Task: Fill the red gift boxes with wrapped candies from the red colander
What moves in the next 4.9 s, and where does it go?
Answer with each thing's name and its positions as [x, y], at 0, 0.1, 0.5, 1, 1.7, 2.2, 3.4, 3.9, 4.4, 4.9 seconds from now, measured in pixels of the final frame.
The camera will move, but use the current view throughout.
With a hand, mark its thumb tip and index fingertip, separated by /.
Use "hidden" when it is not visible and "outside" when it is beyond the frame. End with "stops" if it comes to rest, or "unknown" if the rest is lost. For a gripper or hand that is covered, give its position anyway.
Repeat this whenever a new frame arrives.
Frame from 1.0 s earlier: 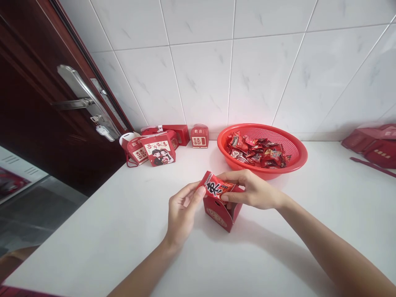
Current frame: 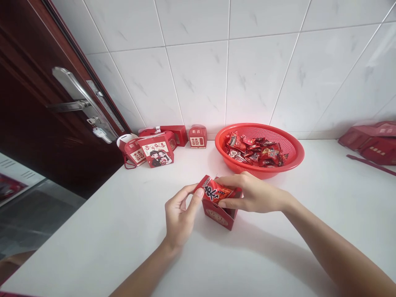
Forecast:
open red gift box with white lining: [220, 210] [221, 208] [223, 206] [225, 204] [228, 199] [229, 197] [231, 190] [234, 190] [233, 193] [234, 194]
red candy packet with black lettering: [217, 191] [217, 191] [215, 189] [217, 184] [226, 185] [230, 184] [226, 184] [227, 184] [228, 185] [234, 188]
left hand: [203, 189]/[207, 184] [203, 189]/[208, 185] [205, 191]/[210, 188] [210, 195]/[213, 194] [215, 207]/[216, 185] [218, 207]/[214, 184] [222, 209]/[219, 185] [224, 211]/[223, 187] [225, 209]/[219, 185] [225, 209]/[220, 184]
right hand: [221, 205]/[229, 202] [222, 203]/[227, 200] [221, 190]/[214, 191] [225, 184]/[228, 190] [236, 184]/[237, 190] [239, 179]/[234, 182] [218, 199]/[229, 207] [211, 204]/[238, 212] [237, 189]/[237, 198] [247, 182]/[236, 185]

